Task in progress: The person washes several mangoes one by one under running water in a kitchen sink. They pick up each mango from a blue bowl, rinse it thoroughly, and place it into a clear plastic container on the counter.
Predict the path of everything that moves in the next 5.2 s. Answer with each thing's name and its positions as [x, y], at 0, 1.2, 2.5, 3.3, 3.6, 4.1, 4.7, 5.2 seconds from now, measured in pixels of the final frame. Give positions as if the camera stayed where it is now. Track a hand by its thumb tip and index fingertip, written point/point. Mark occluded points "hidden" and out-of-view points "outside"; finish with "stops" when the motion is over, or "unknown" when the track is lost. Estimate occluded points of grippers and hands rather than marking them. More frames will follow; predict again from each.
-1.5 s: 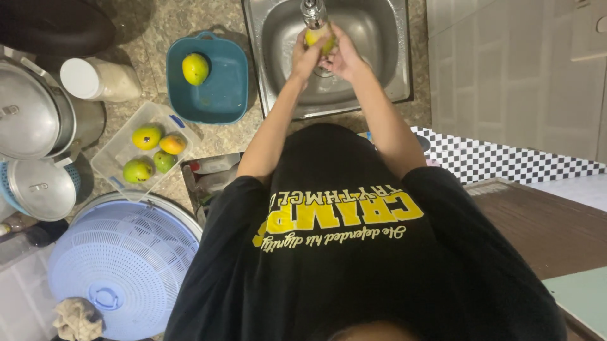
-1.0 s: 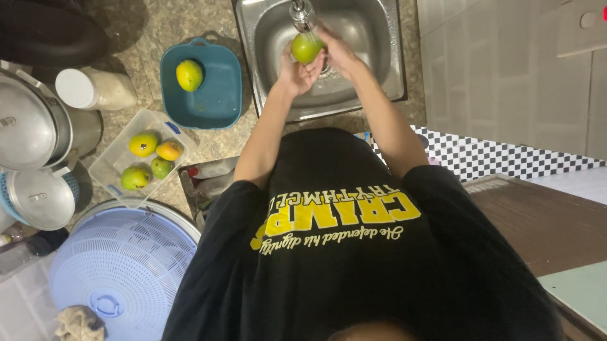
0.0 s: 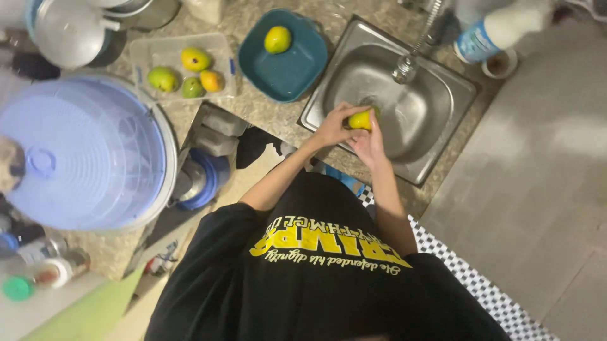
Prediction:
yellow-green mango: [361, 119] [192, 70] [189, 66] stops
yellow mango: [277, 40] [277, 40] [281, 43] [368, 94] [403, 102] [414, 108] [410, 111] [409, 102]
left hand: [361, 132]/[365, 105] [191, 104]/[201, 103] [226, 96]/[233, 100] [348, 96]/[350, 88] [395, 94]/[402, 96] [411, 102]/[409, 92] [414, 102]/[412, 94] [404, 90]/[412, 93]
right hand: [371, 112]/[352, 115] [165, 81]/[165, 50] [291, 57]/[288, 36] [387, 96]/[361, 84] [414, 100]/[401, 96] [431, 96]/[417, 95] [429, 100]/[424, 95] [417, 92]/[419, 90]

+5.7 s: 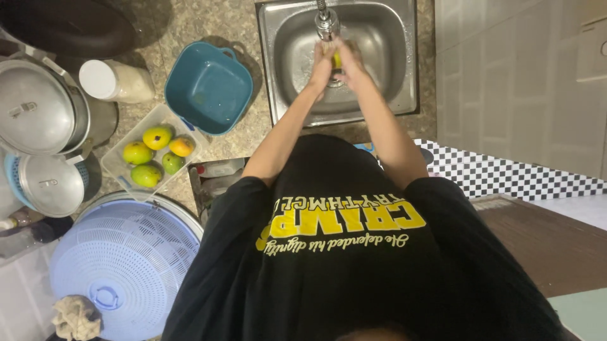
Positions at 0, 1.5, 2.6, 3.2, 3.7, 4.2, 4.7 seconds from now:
yellow mango: [337, 60] [340, 57] [344, 57] [340, 51] [332, 49] [324, 51] [338, 52]
left hand: [333, 47]/[332, 38] [330, 39]/[343, 45] [344, 43]/[345, 35] [339, 38]/[331, 43] [326, 37]/[323, 27] [318, 33]/[319, 36] [327, 36]/[338, 38]
right hand: [339, 34]/[336, 45] [351, 32]/[349, 25] [347, 39]/[331, 45] [346, 28]/[340, 25] [346, 24]/[336, 25] [334, 37]/[327, 44] [341, 39]/[339, 33]

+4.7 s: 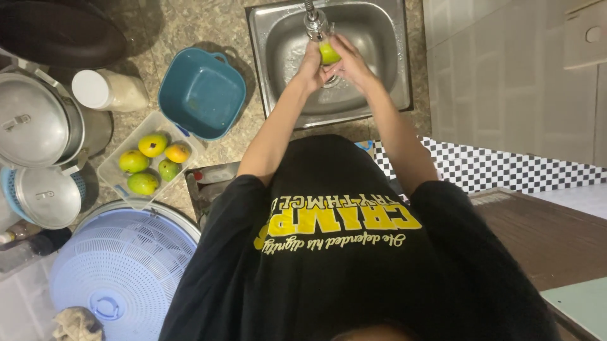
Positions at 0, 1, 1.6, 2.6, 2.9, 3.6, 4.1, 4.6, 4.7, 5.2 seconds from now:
yellow mango: [329, 52] [309, 49] [293, 59] [291, 64] [273, 75] [155, 166] [192, 127] stops
teal plastic bowl: [202, 93] [202, 93] [202, 93] [202, 93] [202, 93] [202, 93] [160, 102] hidden hidden hidden
clear plastic container: [151, 160] [151, 160] [151, 160] [151, 160] [151, 160] [151, 160] [151, 160] [128, 170] [131, 163] [196, 117]
left hand: [317, 37]/[328, 39] [291, 45]/[314, 47] [297, 61]/[287, 51] [297, 73]/[280, 52] [274, 81]/[257, 63] [151, 182]/[126, 172] [110, 192]/[98, 188] [124, 195]/[113, 189] [130, 190]/[119, 184] [154, 140]/[139, 133]
right hand: [331, 39]/[329, 33] [300, 48]/[311, 32] [348, 13]/[342, 7] [299, 51]/[292, 57] [349, 47]/[340, 42] [206, 147]/[211, 151] [188, 120]/[185, 123] [188, 142]/[192, 133] [187, 143]/[190, 133] [246, 119]/[253, 108]

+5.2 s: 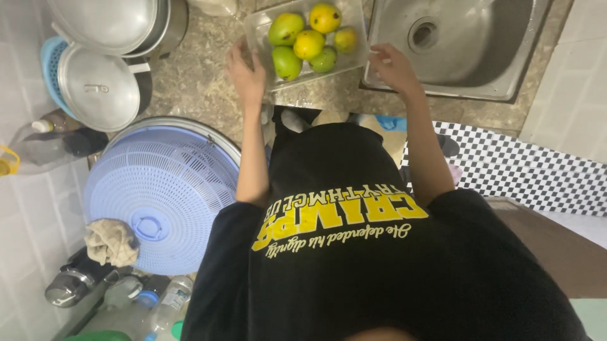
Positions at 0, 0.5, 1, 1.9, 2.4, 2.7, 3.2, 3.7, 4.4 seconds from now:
teal plastic bowl: hidden outside hidden hidden hidden hidden outside outside [510, 104]
left hand: [254, 51]/[242, 37] [411, 89]/[403, 42] [453, 108]/[456, 102] [320, 166]/[319, 158] [321, 187]/[320, 179] [324, 166]/[324, 158] [313, 110]/[312, 99] [316, 96]/[319, 88] [318, 109]/[322, 102]
right hand: [369, 57]/[373, 47] [490, 78]/[481, 52] [494, 90]/[478, 63] [361, 164]/[354, 158] [367, 160]/[361, 154] [401, 24]/[399, 20] outside [464, 20]/[502, 18] [519, 112]/[540, 106]

